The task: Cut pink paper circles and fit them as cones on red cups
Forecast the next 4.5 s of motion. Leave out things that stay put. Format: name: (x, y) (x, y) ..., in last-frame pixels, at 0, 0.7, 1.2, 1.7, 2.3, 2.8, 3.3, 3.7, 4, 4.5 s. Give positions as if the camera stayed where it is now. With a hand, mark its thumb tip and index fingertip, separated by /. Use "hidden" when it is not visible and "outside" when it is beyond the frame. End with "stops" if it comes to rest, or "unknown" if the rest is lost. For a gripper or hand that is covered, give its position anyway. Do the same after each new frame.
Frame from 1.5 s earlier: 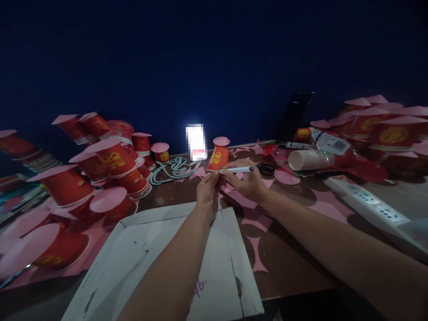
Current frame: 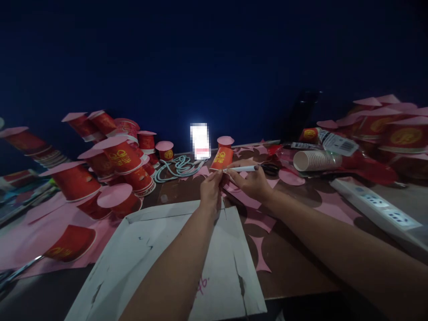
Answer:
left hand: (224, 169)/(223, 171) (225, 169)/(222, 170) (223, 169)/(223, 170) (223, 170)/(221, 170) (213, 169)/(216, 168) stops
right hand: (229, 170)/(228, 171) (230, 170)/(229, 170) (230, 169)/(229, 167) (229, 170)/(228, 169) (237, 166)/(234, 161) (232, 170)/(230, 167) stops

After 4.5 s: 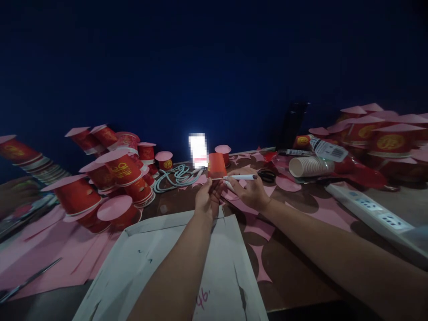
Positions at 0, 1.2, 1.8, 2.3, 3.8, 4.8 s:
red paper cup with gold print: (217, 166) (219, 167) (218, 167) (219, 161) (230, 174) (220, 173)
white marker pen: (241, 177) (241, 177) (243, 176) (247, 172) (252, 163) (241, 168)
left hand: (211, 179)/(213, 178) (212, 179)/(215, 178) (212, 179)/(215, 178) (211, 173)/(213, 170) (221, 172)/(227, 169) (211, 170)/(218, 165)
right hand: (229, 178)/(228, 177) (230, 178)/(228, 177) (232, 177)/(229, 175) (237, 174)/(235, 166) (245, 164)/(242, 152) (231, 169)/(226, 164)

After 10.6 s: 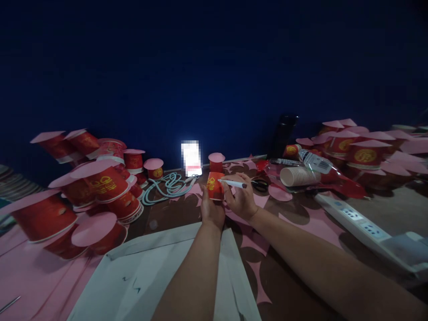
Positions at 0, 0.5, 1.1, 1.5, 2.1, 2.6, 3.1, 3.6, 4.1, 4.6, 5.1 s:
white marker pen: (232, 183) (233, 183) (232, 185) (232, 185) (232, 185) (232, 186) (232, 186) (231, 186) (236, 185) (238, 184) (228, 192)

